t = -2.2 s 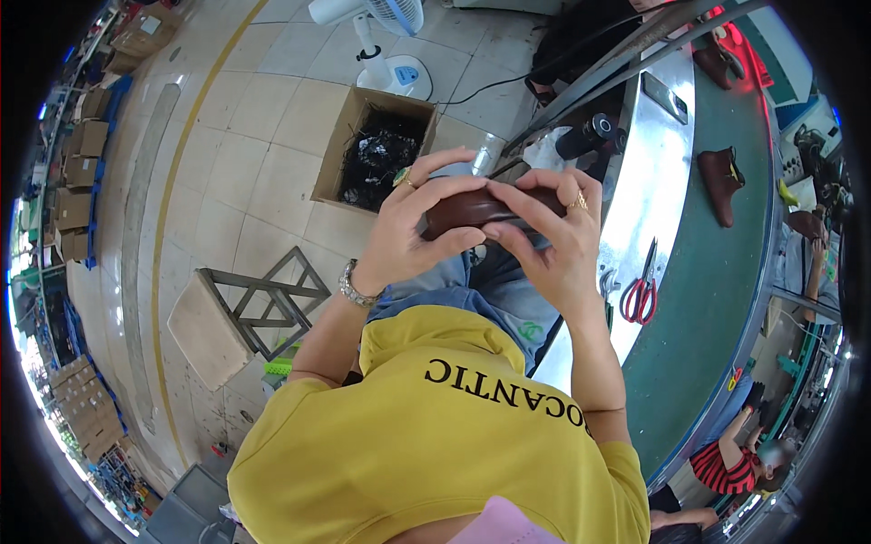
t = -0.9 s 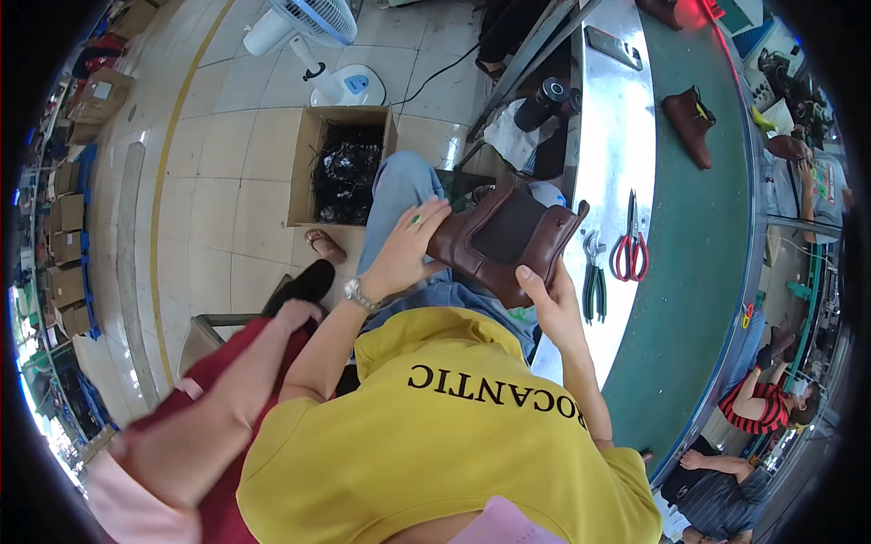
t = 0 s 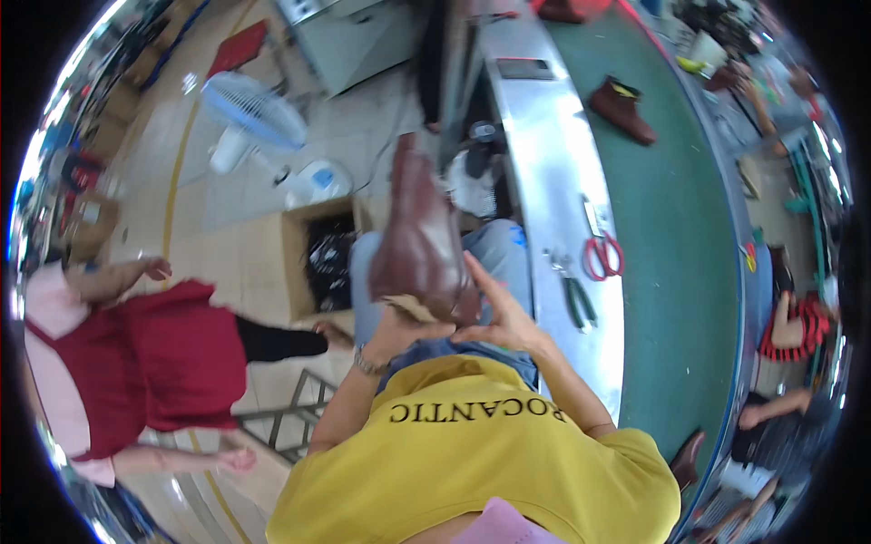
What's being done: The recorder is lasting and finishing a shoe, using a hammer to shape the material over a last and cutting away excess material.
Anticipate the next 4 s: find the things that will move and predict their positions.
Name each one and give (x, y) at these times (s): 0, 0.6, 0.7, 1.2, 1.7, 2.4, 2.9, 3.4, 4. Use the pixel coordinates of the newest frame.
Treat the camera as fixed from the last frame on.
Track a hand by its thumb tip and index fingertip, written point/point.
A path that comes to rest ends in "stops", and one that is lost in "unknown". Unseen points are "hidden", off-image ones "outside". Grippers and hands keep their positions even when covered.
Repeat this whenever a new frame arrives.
brown leather ankle boot: (422, 245) (472, 253) (471, 287) (461, 347) (471, 366) (434, 332) (457, 328) (455, 352) (455, 379)
left hand: (447, 330)/(438, 278) (478, 304)/(457, 240) (471, 333)/(461, 268) (471, 343)/(463, 311) (474, 355)/(466, 338) (444, 295)/(471, 283) (441, 305)/(455, 275) (431, 308)/(458, 294) (445, 359)/(474, 304)
right hand: (458, 339)/(469, 255) (497, 346)/(518, 286) (518, 321)/(547, 270) (479, 339)/(481, 315) (482, 357)/(484, 335) (454, 310)/(442, 289) (470, 316)/(469, 277) (474, 337)/(468, 295) (468, 350)/(464, 308)

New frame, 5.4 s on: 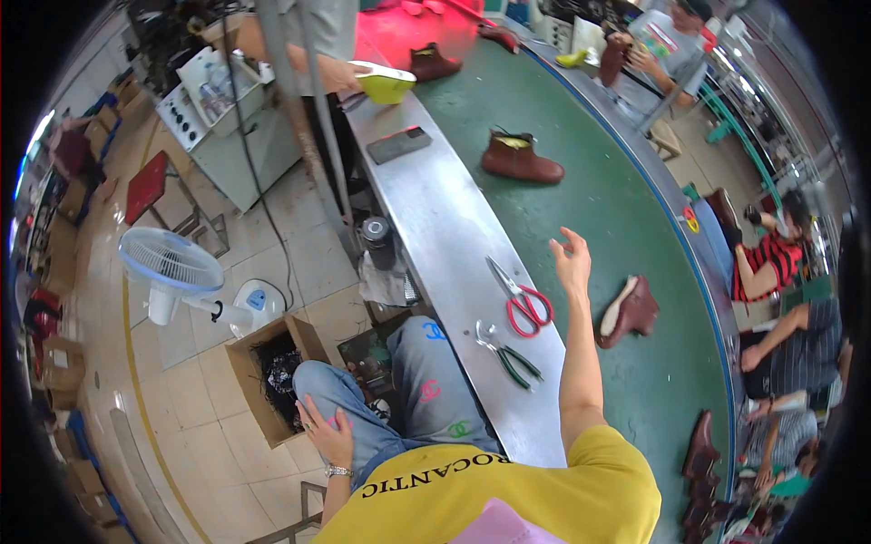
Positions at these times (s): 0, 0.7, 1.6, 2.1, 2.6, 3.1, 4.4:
brown leather ankle boot: (519, 159) (528, 176) (457, 372) (303, 435) (299, 432) (353, 442) (375, 427)
green-handled lasting pliers: (506, 354) (506, 354) (506, 354) (506, 354) (506, 354) (502, 348) (374, 338)
left hand: (339, 412)/(305, 396) (349, 404)/(316, 390) (433, 430)/(383, 373) (348, 452)/(285, 411) (344, 446)/(284, 402) (344, 424)/(346, 406) (347, 367)/(351, 359)
right hand: (552, 241)/(564, 228) (498, 156)/(511, 156) (532, 271)/(527, 263) (305, 407)/(289, 381) (364, 450)/(341, 409) (505, 370)/(515, 340) (386, 354)/(378, 322)

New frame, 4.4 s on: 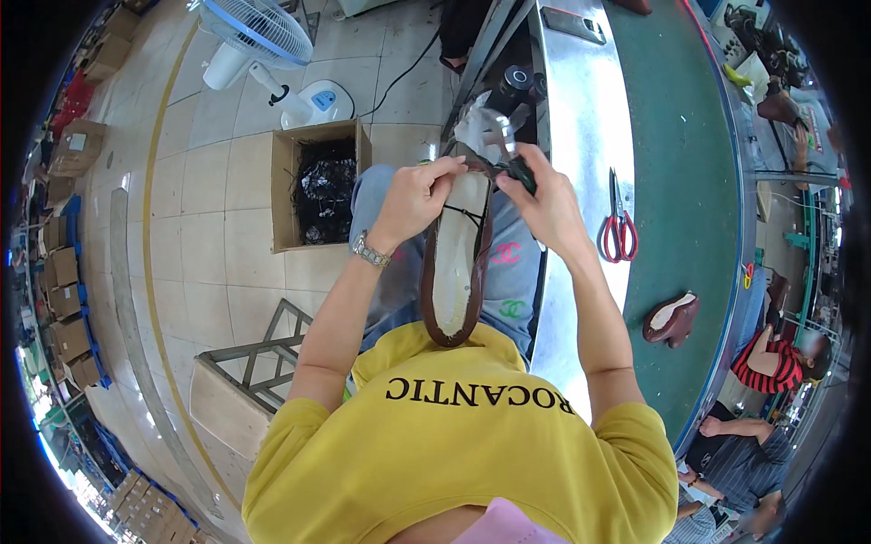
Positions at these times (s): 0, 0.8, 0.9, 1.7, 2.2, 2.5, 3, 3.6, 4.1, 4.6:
brown leather ankle boot: (457, 252) (460, 251) (460, 250) (454, 251) (402, 310) (402, 310) (402, 310) (459, 256) (459, 256) (466, 261)
green-handled lasting pliers: (510, 156) (507, 164) (495, 180) (523, 180) (584, 231) stops
red-handled scissors: (618, 224) (618, 224) (618, 224) (618, 224) (618, 224) (620, 222) (615, 237) (557, 305) (488, 296) (588, 226)
left hand: (450, 175)/(459, 168) (454, 175)/(456, 171) (455, 175)/(457, 170) (449, 180)/(443, 165) (427, 540)/(477, 524) outside (394, 269)/(412, 258) (456, 254)/(433, 215) (455, 247)/(434, 215) (460, 219)/(468, 197)
right hand: (507, 181)/(516, 145) (500, 195)/(509, 130) (499, 195)/(505, 132) (516, 196)/(533, 138) (590, 232)/(605, 219) (608, 246)/(619, 237) (609, 243)/(626, 239) (589, 320)/(530, 309) (490, 286)/(485, 326) (581, 236)/(596, 236)

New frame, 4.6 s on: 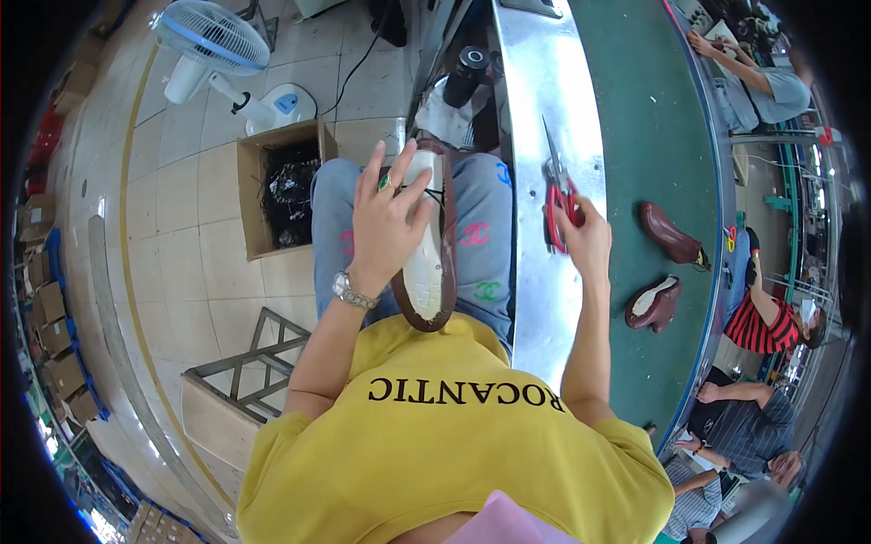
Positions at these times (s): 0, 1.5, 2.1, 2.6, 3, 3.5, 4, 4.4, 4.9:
brown leather ankle boot: (426, 238) (402, 241) (413, 237) (406, 254) (427, 247) (428, 222) (429, 215) (426, 225) (395, 243)
green-handled lasting pliers: (551, 190) (471, 235) (450, 256) (427, 164) (475, 158) (458, 146) (446, 143) (448, 145) (469, 246)
red-handled scissors: (559, 197) (569, 124) stops
left hand: (423, 201)/(429, 177) (401, 226)/(386, 239) (403, 216)/(419, 193) (428, 208)/(425, 168) (446, 202)/(434, 156) (455, 203)/(446, 153) (437, 193)/(436, 165) (442, 218)/(444, 175) (394, 238)/(435, 232)
right hand: (553, 209)/(569, 208) (482, 264)/(462, 213) (471, 275)/(434, 236) (463, 182)/(408, 146) (474, 184)/(447, 148) (474, 184)/(439, 135) (475, 181)/(437, 138) (474, 191)/(439, 141) (524, 246)/(451, 242)

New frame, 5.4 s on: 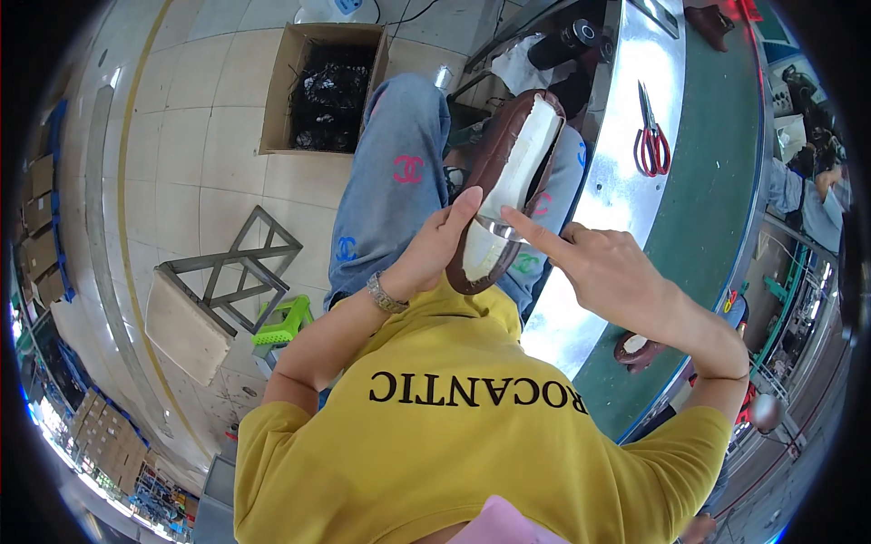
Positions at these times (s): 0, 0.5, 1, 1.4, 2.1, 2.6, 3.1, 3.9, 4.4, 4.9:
brown leather ankle boot: (506, 190) (506, 185) (508, 183) (562, 182) (587, 148) (569, 122) (578, 134) (584, 142) (576, 135) (573, 134)
green-handled lasting pliers: (514, 234) (470, 253) (506, 259) (569, 242) (625, 202) (631, 169) (634, 184) (630, 174) (655, 183) (661, 167)
left hand: (471, 189)/(493, 205) (492, 271)/(494, 246) (501, 278)/(501, 259) (549, 234)/(556, 221) (613, 123)/(609, 119) (606, 95)/(595, 98) (578, 162)/(612, 98) (582, 173)/(611, 131) (582, 169)/(610, 133) (578, 164)/(603, 129)
right hand: (579, 266)/(513, 222) (535, 264)/(478, 219) (528, 278)/(473, 247) (581, 278)/(579, 234) (633, 192)/(614, 171) (630, 158)/(621, 140) (620, 179)/(628, 146) (626, 199)/(637, 162) (647, 173)/(666, 141) (650, 164)/(667, 132)

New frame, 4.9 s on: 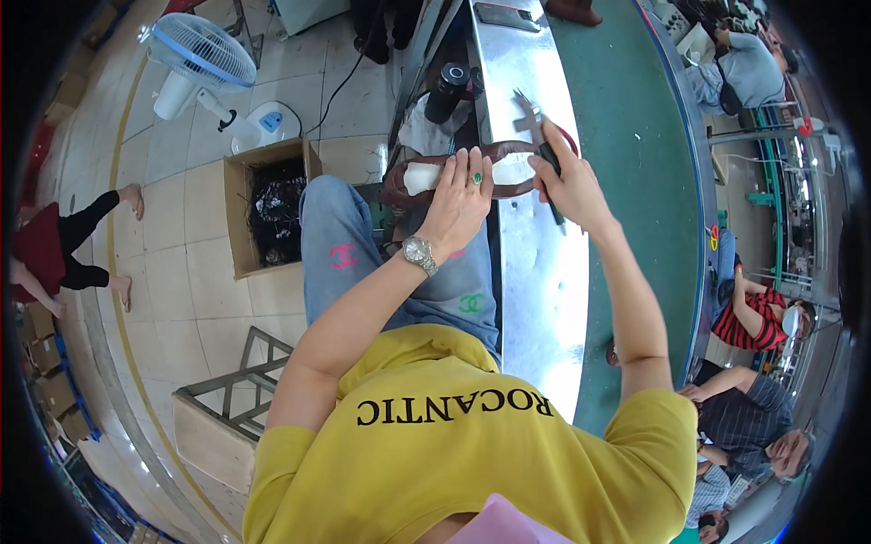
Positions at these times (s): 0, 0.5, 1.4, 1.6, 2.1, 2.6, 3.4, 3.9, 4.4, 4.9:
brown leather ankle boot: (463, 174) (454, 178) (463, 174) (467, 173) (461, 170) (469, 173) (415, 249) (406, 265) (410, 274) (412, 266)
green-handled lasting pliers: (547, 160) (511, 160) (493, 163) (474, 165) (467, 164) (442, 162) (503, 241) (462, 307) (464, 299) (544, 267)
left hand: (479, 197)/(484, 157) (479, 194)/(482, 156) (467, 182)/(460, 151) (446, 187)/(448, 154) (446, 205)/(441, 150) (439, 203)/(409, 133) (429, 252)/(413, 210) (406, 327)/(382, 226) (419, 272)/(396, 228) (382, 216)/(426, 234)
right hand: (534, 164)/(539, 127) (521, 181)/(512, 133) (513, 188)/(489, 134) (495, 190)/(481, 134) (478, 189)/(471, 124) (460, 191)/(445, 133) (503, 228)/(488, 226) (450, 295)/(442, 284) (449, 316)/(455, 293) (544, 278)/(545, 254)

